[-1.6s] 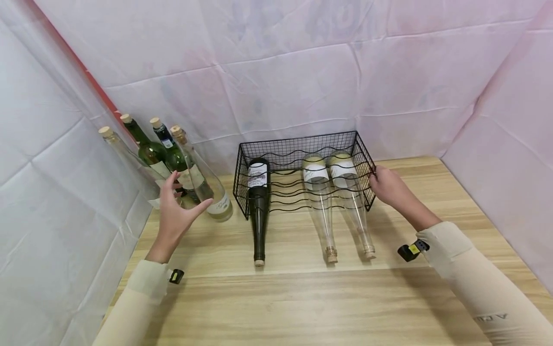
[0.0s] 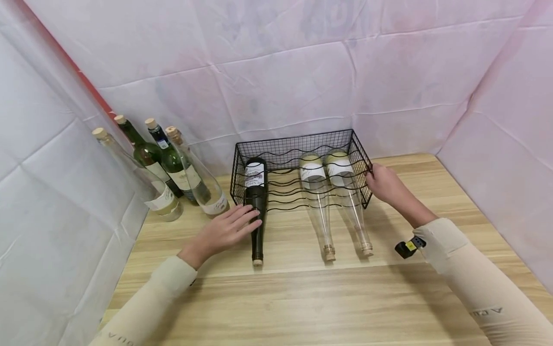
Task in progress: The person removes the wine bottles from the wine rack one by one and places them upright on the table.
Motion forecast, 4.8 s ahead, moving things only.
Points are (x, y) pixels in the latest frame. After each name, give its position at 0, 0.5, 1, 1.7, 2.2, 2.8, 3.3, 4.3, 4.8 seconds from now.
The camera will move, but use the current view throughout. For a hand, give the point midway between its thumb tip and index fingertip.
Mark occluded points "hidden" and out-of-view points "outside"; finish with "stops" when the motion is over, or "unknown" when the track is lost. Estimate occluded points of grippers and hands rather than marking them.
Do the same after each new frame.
dark green wine bottle with white label and cork: (255, 197) (255, 197) (256, 194) (256, 195) (256, 197) (256, 201) (259, 204) (264, 213) (263, 217)
left hand: (258, 225) (268, 220) (269, 217) (268, 220) (268, 221) (266, 227) (266, 234) (264, 241) (259, 240)

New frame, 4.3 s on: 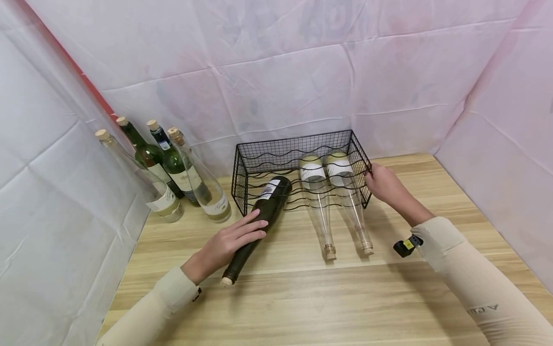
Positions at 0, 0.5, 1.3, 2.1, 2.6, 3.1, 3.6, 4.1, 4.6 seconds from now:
dark green wine bottle with white label and cork: (265, 212) (265, 216) (262, 220) (256, 221) (257, 220) (254, 218) (256, 215) (263, 211) (269, 213)
left hand: (265, 240) (261, 239) (261, 240) (256, 233) (257, 227) (256, 220) (257, 212) (263, 204) (271, 203)
right hand: (381, 175) (381, 175) (379, 161) (359, 169) (346, 179) (328, 188) (310, 200) (294, 212) (281, 216)

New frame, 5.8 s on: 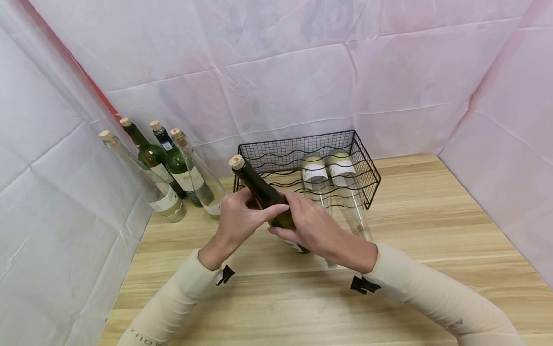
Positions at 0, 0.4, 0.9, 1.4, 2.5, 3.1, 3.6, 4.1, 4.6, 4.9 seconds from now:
dark green wine bottle with white label and cork: (278, 210) (286, 207) (297, 207) (315, 202) (378, 176) (416, 161) (436, 151) (438, 142) (439, 134) (439, 130)
left hand: (283, 206) (287, 203) (293, 202) (298, 206) (313, 215) (317, 214) (317, 212) (323, 213) (329, 211) (334, 210)
right hand: (282, 214) (289, 213) (301, 211) (320, 202) (386, 184) (424, 168) (446, 157) (451, 141) (453, 130) (452, 125)

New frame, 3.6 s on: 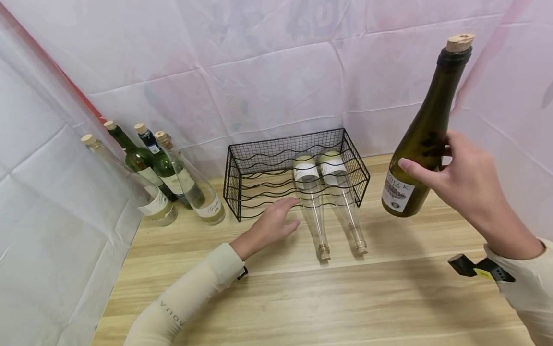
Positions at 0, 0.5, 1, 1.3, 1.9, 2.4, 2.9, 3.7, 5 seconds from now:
dark green wine bottle with white label and cork: (421, 149) (424, 139) (426, 131) (426, 127) (417, 125) (420, 128) (424, 126) stops
left hand: (308, 211) (314, 212) (320, 210) (324, 209) (327, 211) stops
right hand: (431, 154) (437, 138) (439, 127) (439, 122) (432, 119) (435, 121) (437, 121) (439, 118) (451, 119)

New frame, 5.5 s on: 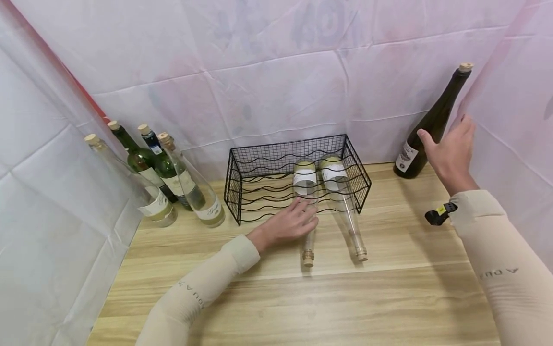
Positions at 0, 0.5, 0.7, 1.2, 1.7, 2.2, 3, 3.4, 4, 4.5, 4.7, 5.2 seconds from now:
clear wine bottle with white label and cork: (306, 200) (304, 204) (302, 204) (300, 206) (298, 210) (296, 211) (291, 217) (288, 221) (284, 224) (280, 228) (280, 229) (277, 232)
left hand: (321, 220) (315, 221) (314, 221) (309, 224) (306, 227) (301, 227) (293, 233) (290, 236) (286, 240) (284, 244) (283, 245) (280, 246)
right hand: (459, 121) (456, 124) (454, 125) (443, 128) unknown

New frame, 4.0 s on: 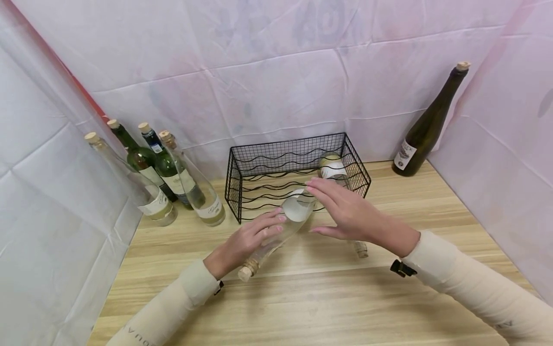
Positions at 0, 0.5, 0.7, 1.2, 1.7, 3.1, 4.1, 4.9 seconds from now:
clear wine bottle with white label and cork: (285, 222) (282, 225) (281, 226) (279, 230) (278, 231) (285, 226) (296, 220) (327, 189)
left hand: (287, 237) (286, 241) (285, 242) (282, 244) (278, 243) (280, 227) (288, 218) (299, 224)
right hand: (320, 212) (305, 225) (299, 230) (290, 236) (287, 235) (292, 227) (304, 220) (344, 197)

